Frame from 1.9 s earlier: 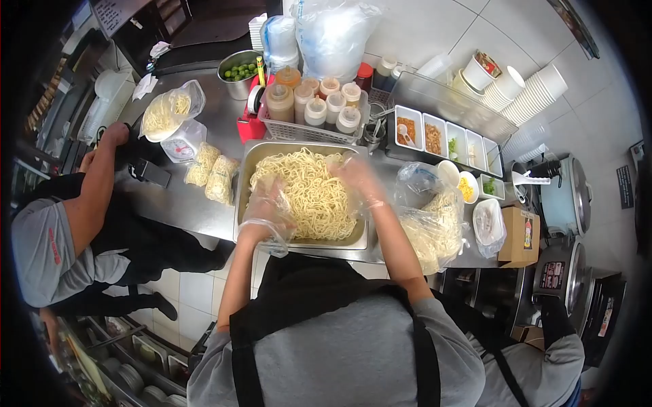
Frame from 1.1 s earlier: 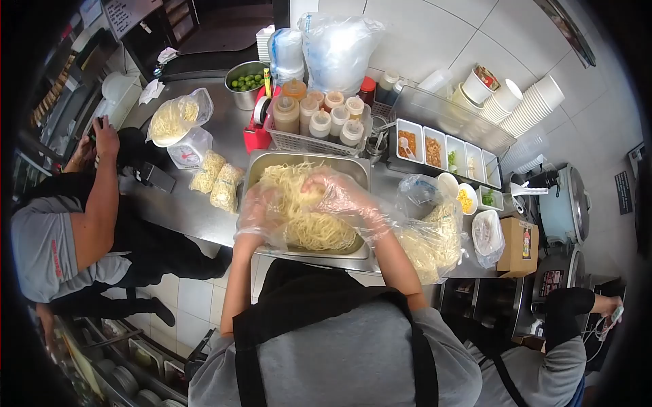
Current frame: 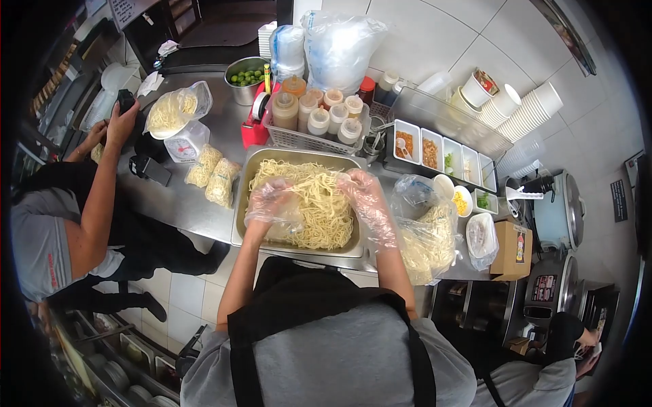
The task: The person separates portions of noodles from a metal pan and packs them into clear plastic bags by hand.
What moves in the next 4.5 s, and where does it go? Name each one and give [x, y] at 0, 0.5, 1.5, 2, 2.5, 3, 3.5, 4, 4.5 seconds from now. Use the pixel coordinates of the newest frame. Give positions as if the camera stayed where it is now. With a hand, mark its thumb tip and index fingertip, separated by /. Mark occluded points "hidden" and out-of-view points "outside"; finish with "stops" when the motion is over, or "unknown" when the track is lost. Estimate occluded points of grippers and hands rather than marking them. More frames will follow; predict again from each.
loose yellow noodles: [311, 203] [311, 204] [307, 201] [305, 202] [301, 204] [295, 205] [289, 203] [288, 198] [300, 193]
left hand: [291, 196]/[288, 187] [285, 195]/[280, 186] [272, 190]/[268, 182] [244, 194]/[247, 190] [269, 202]/[264, 180] [277, 201]/[270, 183] [253, 183]/[244, 163] [239, 198]/[235, 179] [262, 204]/[257, 181]
right hand: [340, 185]/[338, 186] [346, 182]/[353, 178] [352, 168]/[349, 168] [363, 188]/[360, 175] [324, 200]/[336, 187] [298, 197]/[295, 174] [303, 193]/[310, 176] [306, 212]/[304, 195] [308, 174]/[308, 141]

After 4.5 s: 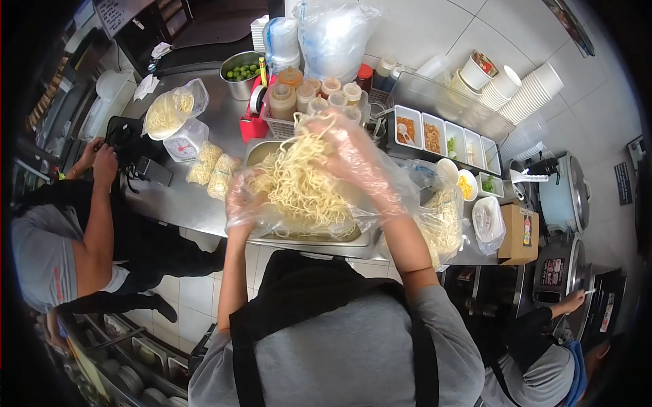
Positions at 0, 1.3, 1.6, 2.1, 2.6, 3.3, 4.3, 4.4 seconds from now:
loose yellow noodles: [302, 183] [297, 189] [287, 186] [313, 197] [303, 198] [307, 200] [313, 194] [313, 196]
left hand: [264, 197]/[257, 174] [274, 182]/[262, 158] [257, 185]/[243, 168] [277, 202]/[270, 171] [295, 207]/[292, 173] [288, 196]/[283, 174] stops
right hand: [308, 163]/[305, 129] [324, 198]/[328, 166] [317, 204]/[317, 179] [314, 195]/[320, 167] [313, 196]/[319, 179] [316, 186]/[323, 174] [303, 175]/[314, 175] [302, 176]/[308, 176]

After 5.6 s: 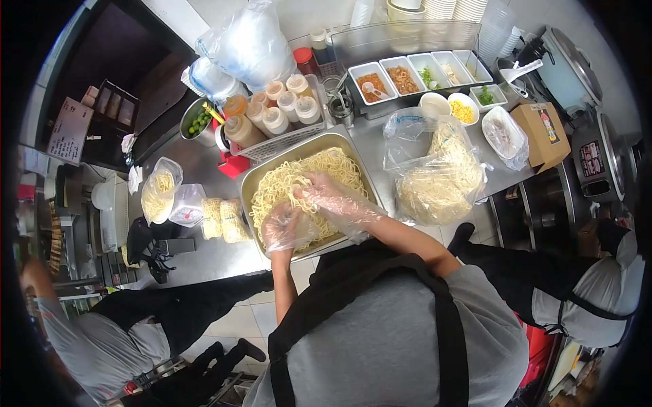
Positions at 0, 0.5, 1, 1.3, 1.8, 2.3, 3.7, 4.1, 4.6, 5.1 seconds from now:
loose yellow noodles: [301, 190] [303, 186] [301, 196] [301, 199] [285, 203] [278, 205] [278, 199] [274, 200] [272, 204] [292, 205]
left hand: [296, 213]/[287, 204] [296, 212]/[291, 207] [281, 219]/[270, 194] [294, 219]/[277, 195] [289, 211]/[261, 184] [305, 209]/[287, 188] [294, 212]/[279, 188] [286, 217]/[277, 199] [267, 202]/[260, 192] [264, 210]/[260, 191]
right hand: [296, 192]/[292, 183] [300, 201]/[297, 186] [314, 193]/[305, 175] [306, 199]/[298, 192] [277, 171]/[280, 164] [286, 202]/[286, 197] [305, 200]/[285, 189] [303, 191]/[287, 185] [311, 178]/[297, 167] [313, 198]/[295, 176]

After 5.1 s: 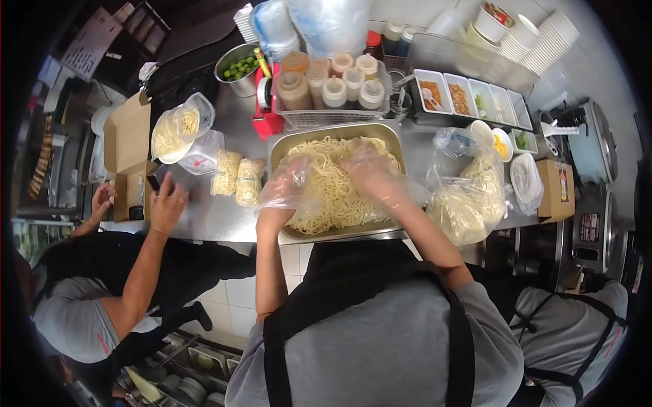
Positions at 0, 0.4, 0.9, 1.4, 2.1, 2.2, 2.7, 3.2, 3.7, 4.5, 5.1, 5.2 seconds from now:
loose yellow noodles: [331, 185] [333, 184] [328, 185] [341, 183] [334, 182] [335, 183] [341, 186] [338, 182] [341, 185] [340, 183] [349, 166] [349, 167]
left hand: [303, 183]/[305, 162] [324, 184]/[310, 162] [302, 184]/[287, 147] [341, 198]/[342, 156] [316, 182]/[304, 159] [312, 186]/[302, 162] [326, 182]/[321, 164] [327, 185]/[320, 171] [331, 181]/[324, 174] [316, 188]/[314, 158] [330, 179]/[320, 143] [329, 180]/[320, 148]
right hand: [352, 184]/[339, 156] [330, 180]/[326, 163] [325, 174]/[327, 144] [366, 192]/[363, 162] [355, 163]/[355, 144] [357, 165]/[356, 150] [367, 166]/[365, 150] [350, 175]/[347, 181] [356, 175]/[360, 168] [360, 186]/[355, 157] [385, 164]/[364, 122] [381, 164]/[360, 119]

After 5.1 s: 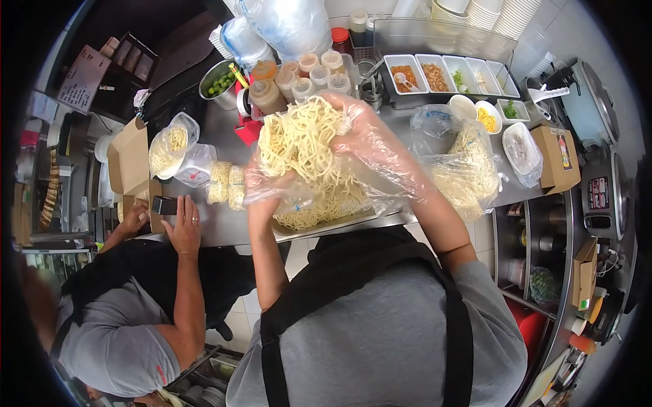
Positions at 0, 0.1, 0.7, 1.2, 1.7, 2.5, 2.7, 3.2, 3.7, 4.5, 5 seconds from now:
loose yellow noodles: [306, 155] [305, 155] [315, 173] [314, 175] [307, 153] [326, 180] [324, 174] [327, 171] [306, 166] [310, 167] [320, 172]
left hand: [296, 171]/[282, 139] [293, 172]/[282, 143] [305, 204]/[291, 166] [302, 187]/[292, 160] [289, 185]/[273, 152] [308, 195]/[289, 163] [308, 199]/[293, 165] [319, 187]/[315, 162] [329, 178]/[321, 169] [334, 175]/[321, 157] [294, 168]/[289, 162]
right hand: [331, 145]/[305, 110] [327, 146]/[302, 108] [348, 180]/[334, 143] [336, 181]/[328, 151] [340, 143]/[309, 97] [318, 154]/[302, 140] [364, 173]/[356, 161] [355, 172]/[343, 145] [322, 162]/[318, 140] [329, 154]/[325, 139] [335, 151]/[331, 139]

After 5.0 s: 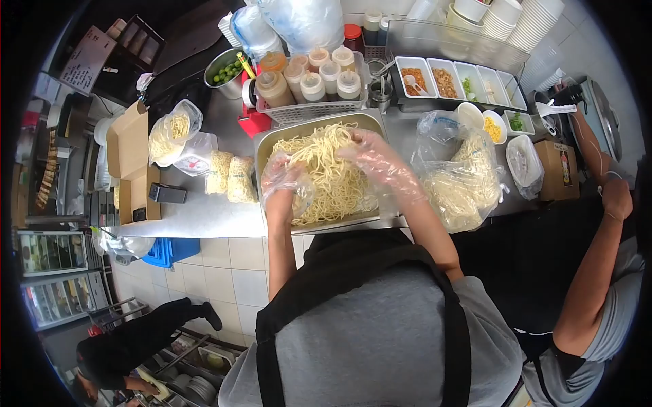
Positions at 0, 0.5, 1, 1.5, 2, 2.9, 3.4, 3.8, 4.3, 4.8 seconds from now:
loose yellow noodles: [324, 171] [315, 169] [319, 164] [325, 168] [328, 168] [330, 150] [326, 181] [323, 175] [313, 175] [317, 174]
left hand: [298, 165]/[293, 158] [309, 169]/[301, 155] [314, 173]/[312, 159] [299, 174]/[294, 163] [265, 165]/[264, 158] [292, 175]/[283, 159] [311, 157]/[300, 137] [254, 156]/[258, 146] [257, 148]/[261, 133] [238, 157]/[240, 145]
right hand: [341, 151]/[338, 138] [326, 158]/[323, 151] [321, 169]/[318, 156] [352, 150]/[350, 139] [389, 127]/[379, 114] [409, 6]/outside [291, 125]/[292, 119] [306, 111]/[304, 104] [300, 166]/[303, 156] [339, 165]/[336, 156]

